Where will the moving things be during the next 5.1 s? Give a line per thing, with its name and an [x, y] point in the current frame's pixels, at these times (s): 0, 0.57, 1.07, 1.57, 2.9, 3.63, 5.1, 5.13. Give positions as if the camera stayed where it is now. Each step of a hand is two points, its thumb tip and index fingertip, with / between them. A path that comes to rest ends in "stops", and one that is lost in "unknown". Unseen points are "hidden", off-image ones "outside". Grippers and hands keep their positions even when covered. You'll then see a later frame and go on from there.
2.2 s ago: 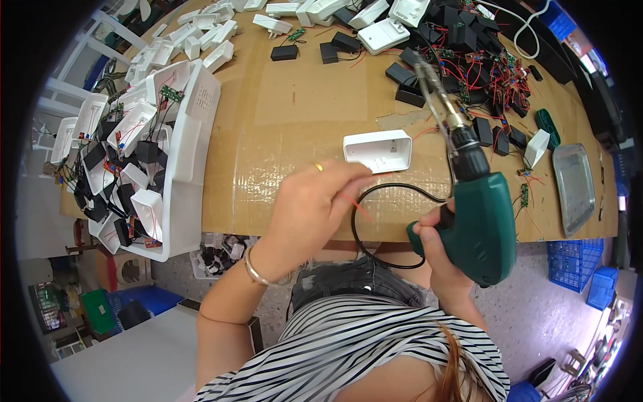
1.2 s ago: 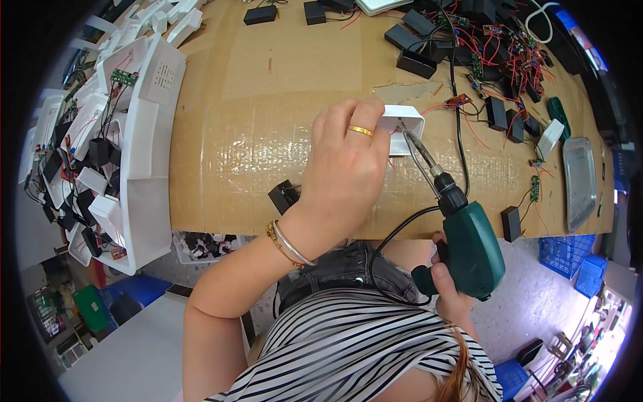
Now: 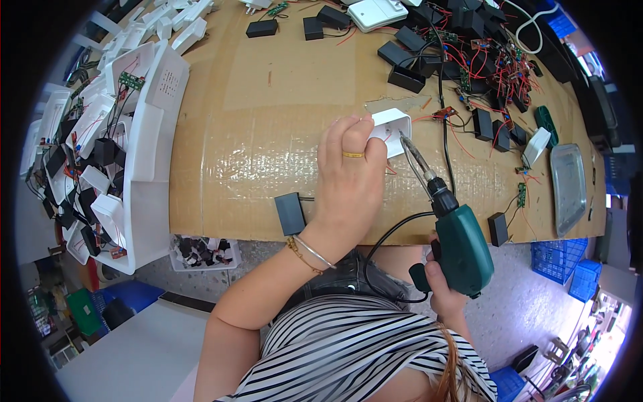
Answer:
green soldering gun: [459, 241] [462, 233] [463, 230] [463, 227] [465, 224] [477, 231] stops
left hand: [376, 162]/[373, 147] [375, 164]/[370, 151] [371, 164]/[375, 153] [374, 161]/[375, 152] [375, 159]/[375, 151] [374, 164]/[376, 150] [385, 171]/[378, 163] [386, 166]/[377, 159]
right hand: [424, 268]/[438, 236] [428, 260]/[444, 228] [430, 260]/[441, 228] [431, 258]/[443, 225] [436, 251]/[444, 229] [445, 259]/[456, 222] [453, 260]/[459, 221] [453, 259]/[459, 221]

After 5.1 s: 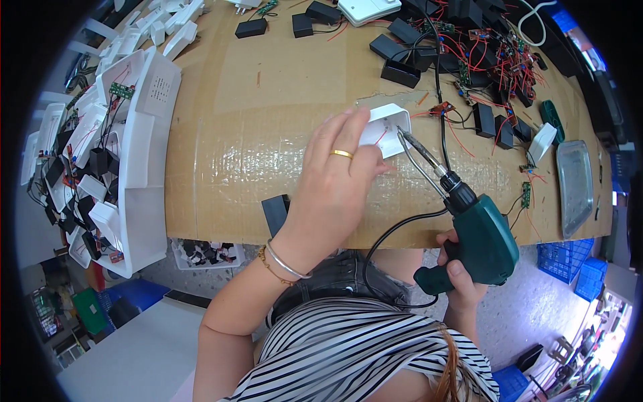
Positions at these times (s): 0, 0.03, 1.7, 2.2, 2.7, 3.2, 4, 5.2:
green soldering gun: [482, 234] [482, 234] [472, 235] [468, 235] [468, 232] [473, 245] [509, 253] [502, 213]
white plastic casing: [380, 133] [378, 131] [392, 140] [392, 140] [393, 140] [392, 140] [390, 139] [62, 118]
black box with circuit board and red wires: [276, 214] [277, 214] [288, 212] [288, 212] [288, 212] [288, 211] [290, 211] hidden
left hand: [378, 172]/[371, 164] [379, 167]/[369, 159] [381, 155]/[378, 144] unknown
right hand: [451, 265]/[459, 224] [451, 265]/[459, 224] [437, 264]/[448, 234] [435, 262]/[444, 236] [434, 261]/[442, 238] [438, 271]/[447, 240] [477, 276]/[480, 235] [480, 232]/[474, 201]

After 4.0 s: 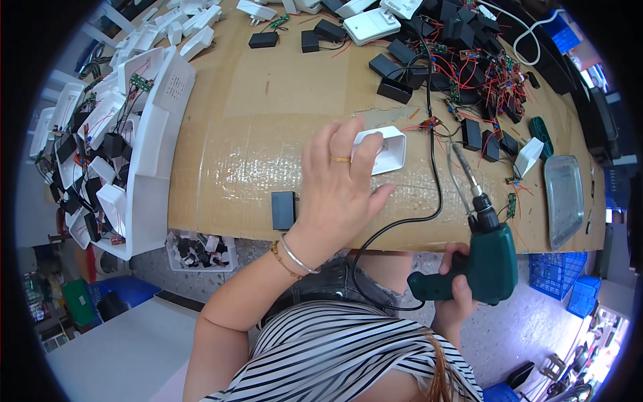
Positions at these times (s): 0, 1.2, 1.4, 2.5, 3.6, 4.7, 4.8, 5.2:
green soldering gun: [490, 257] [484, 220] [484, 218] [487, 221] [487, 224] [529, 215] [527, 215] [508, 218]
white plastic casing: [380, 151] [74, 103] hidden hidden hidden hidden hidden hidden
white plastic casing: hidden hidden hidden [348, 134] [327, 113] stops
black box with circuit board and red wires: [471, 135] [471, 135] [471, 135] [471, 135] [399, 132] [385, 201] [364, 195] [245, 138]
right hand: [459, 278]/[462, 241] [462, 238]/[458, 210] [462, 240]/[459, 209] [466, 245]/[459, 215] [410, 240]/[457, 197] [451, 213]/[493, 182] [447, 217]/[486, 184] [441, 228]/[471, 195]

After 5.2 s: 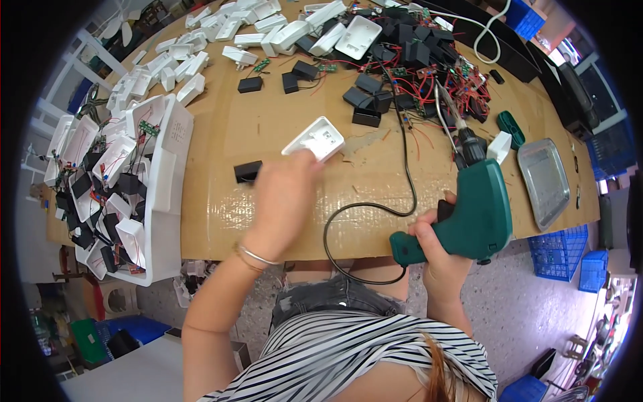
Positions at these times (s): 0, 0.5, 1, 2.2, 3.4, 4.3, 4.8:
green soldering gun: [478, 206] [461, 233] [460, 231] [436, 257] [436, 244] stops
white plastic casing: [313, 142] [336, 148] [355, 158] [362, 170] stops
black box with circuit board and red wires: [248, 172] [263, 183] [266, 182] [279, 183] stops
left hand: [310, 168]/[303, 165] [331, 167]/[325, 163] [339, 175]/[338, 167] [353, 191]/[351, 186] stops
right hand: [420, 225]/[444, 194] [432, 262]/[432, 226] [430, 253]/[433, 225] [407, 279]/[418, 255] [408, 270]/[420, 243] [412, 265]/[421, 246] [411, 265]/[421, 244]

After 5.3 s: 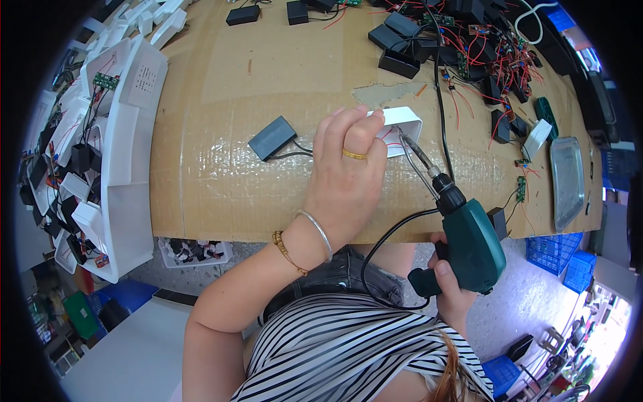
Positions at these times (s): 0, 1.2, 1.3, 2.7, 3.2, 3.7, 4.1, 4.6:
green soldering gun: hidden [469, 236] [469, 235] [468, 227] [479, 254] [492, 255] [491, 225] [484, 203]
white plastic casing: [393, 132] [394, 129] [394, 129] [394, 128] [395, 130] [392, 128] [336, 88] hidden
black box with circuit board and red wires: [272, 139] [271, 137] [271, 137] [269, 136] [271, 137] [272, 137] [306, 131] hidden
left hand: [375, 157]/[374, 148] [380, 151]/[377, 138] [380, 151]/[378, 138] [380, 148]/[379, 136] [380, 148]/[378, 137] [388, 155]/[388, 124] [335, 121]/[293, 52] unknown

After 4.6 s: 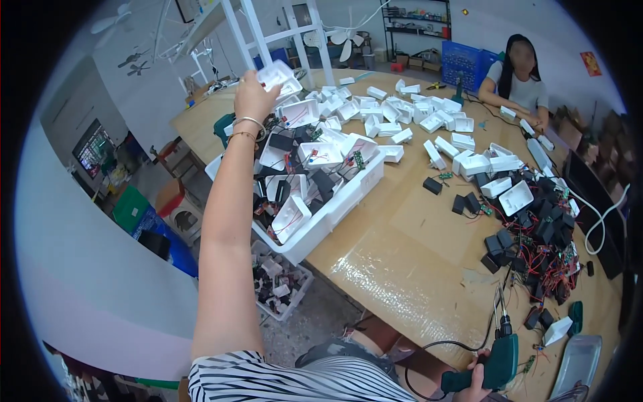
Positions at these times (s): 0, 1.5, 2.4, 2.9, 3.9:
green soldering gun: [499, 360] [498, 363] [499, 361] [516, 367] [498, 337]
white plastic casing: [434, 154] [456, 250] [454, 264] stops
black box with circuit board and red wires: [432, 185] [432, 185] [413, 206] [412, 229] [435, 313]
left hand: [281, 82]/[254, 73] [450, 240]/[445, 226] [426, 195]/[417, 184] [429, 200]/[426, 203] [445, 319]/[447, 317]
right hand: [476, 365]/[484, 356] [478, 368]/[487, 353] [478, 366]/[487, 354] [484, 371]/[503, 347] [446, 337]/[478, 316]

